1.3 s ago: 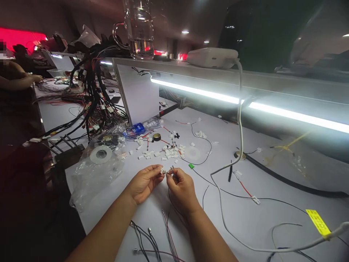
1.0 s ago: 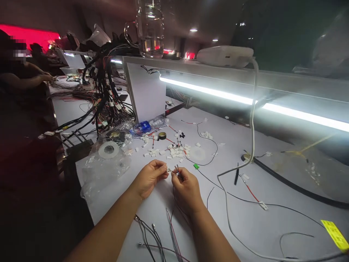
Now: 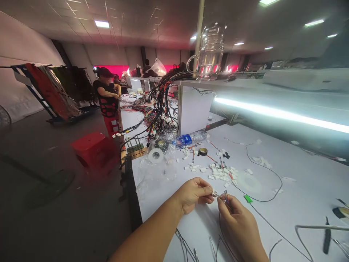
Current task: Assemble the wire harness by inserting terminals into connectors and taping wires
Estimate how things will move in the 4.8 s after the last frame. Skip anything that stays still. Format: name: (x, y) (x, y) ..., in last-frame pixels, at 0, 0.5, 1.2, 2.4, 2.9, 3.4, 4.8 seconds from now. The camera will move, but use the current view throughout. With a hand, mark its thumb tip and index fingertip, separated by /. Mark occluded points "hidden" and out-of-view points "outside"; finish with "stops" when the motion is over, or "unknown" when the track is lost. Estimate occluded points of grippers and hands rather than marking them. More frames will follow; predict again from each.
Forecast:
small white connector: (214, 194) (215, 195) (215, 192) (215, 190) (216, 187) (216, 190) (218, 193)
multicolored wire harness: (222, 240) (224, 242) (228, 247) (232, 251) (234, 248) (235, 253) (235, 253)
left hand: (214, 190)/(209, 189) (215, 189)/(210, 191) (215, 188)/(215, 190) (217, 187)/(216, 191) (218, 190)/(218, 183) (216, 187)/(216, 189) (219, 191)/(219, 194)
right hand: (219, 201)/(219, 202) (219, 201)/(219, 202) (219, 200)/(219, 202) (221, 198)/(219, 200) (227, 194)/(221, 195) (225, 196)/(225, 202) (222, 197)/(219, 201)

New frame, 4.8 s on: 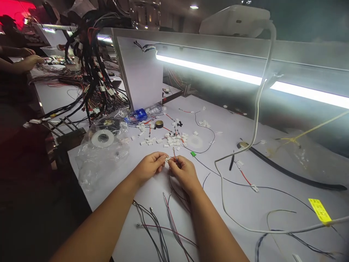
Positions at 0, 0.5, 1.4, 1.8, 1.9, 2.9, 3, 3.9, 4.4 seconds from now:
right hand: (170, 161)/(169, 165) (170, 163)/(172, 170) (174, 159)/(169, 157) (176, 158)/(174, 159) (174, 159)/(173, 160) (171, 161)/(169, 163) (174, 159)/(169, 161) (174, 160)/(173, 163) (172, 161)/(172, 165)

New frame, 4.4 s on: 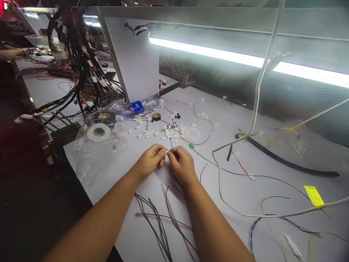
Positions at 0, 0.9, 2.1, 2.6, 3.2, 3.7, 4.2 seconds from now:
small white connector: (166, 152) (163, 151) (163, 153) (148, 151) (148, 153) (147, 149) (155, 153)
multicolored wire harness: (179, 191) (179, 192) (176, 198) (185, 205) (191, 222) (187, 248) (183, 244)
left hand: (166, 150)/(167, 153) (163, 147)/(164, 151) (164, 149)/(165, 152) (151, 149)/(151, 148) (151, 150)/(150, 149) (148, 148)/(150, 147) (156, 146)/(154, 157)
right hand: (170, 153)/(170, 157) (170, 154)/(168, 156) (168, 156)/(166, 156) (160, 160)/(157, 155) (154, 261)/outside (149, 161)/(142, 156) (162, 168)/(159, 167)

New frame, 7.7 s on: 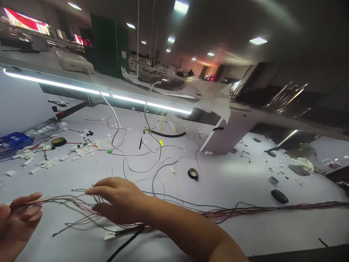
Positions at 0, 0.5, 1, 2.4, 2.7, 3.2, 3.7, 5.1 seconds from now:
multicolored wire harness: (93, 213) (106, 212) (116, 211) (80, 229) (98, 244) (36, 217) (47, 212) (78, 204)
black tape roll: (193, 174) (193, 173) (177, 173) outside outside outside (8, 224) (61, 219)
right hand: (89, 208)/(86, 195) (204, 175)/(195, 174) (182, 175)/(181, 178) (15, 208)/(20, 201) (13, 223)/outside (16, 226)/outside (46, 217)/(28, 201) (83, 209)/(70, 197)

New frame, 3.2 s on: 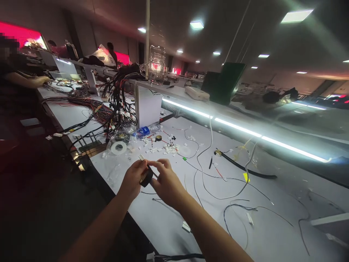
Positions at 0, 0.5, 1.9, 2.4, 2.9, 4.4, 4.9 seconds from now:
small white connector: (142, 158) hidden (150, 153) (152, 157) (150, 159) (158, 166) (134, 183)
multicolored wire harness: (159, 182) (165, 183) (177, 189) (190, 212) (195, 212) (211, 213) (209, 225)
black tape roll: (147, 177) (154, 178) (173, 195) (187, 189) (195, 188) hidden (271, 223)
right hand: (154, 181)/(151, 166) (164, 186)/(160, 170) (179, 196)/(175, 181) (186, 193)/(186, 184) (192, 191)/(190, 185) (184, 219)/(177, 221) (251, 235)/(240, 225)

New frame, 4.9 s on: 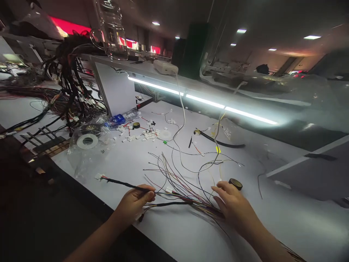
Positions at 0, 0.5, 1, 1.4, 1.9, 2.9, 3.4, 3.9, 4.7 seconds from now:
small white connector: (99, 177) (102, 186) (102, 186) (102, 186) (102, 186) (102, 186) (102, 186) (102, 186) hidden
multicolored wire harness: (183, 198) (174, 200) (160, 210) (178, 210) (179, 209) (179, 206) (159, 206) (161, 208) (163, 206)
left hand: (154, 194)/(155, 192) (137, 198)/(131, 210) (140, 202)/(144, 200) (142, 216)/(143, 218) (152, 205)/(156, 204) (156, 168)/(156, 172) (138, 170)/(134, 161) (131, 171)/(129, 164) (120, 173)/(122, 168)
right hand: (220, 196)/(212, 190) (147, 193)/(147, 196) (163, 206)/(160, 205) (183, 195)/(181, 200) (184, 201)/(184, 203) (188, 189)/(187, 188) (144, 184)/(141, 179) (146, 176)/(144, 178) (148, 174)/(145, 172)

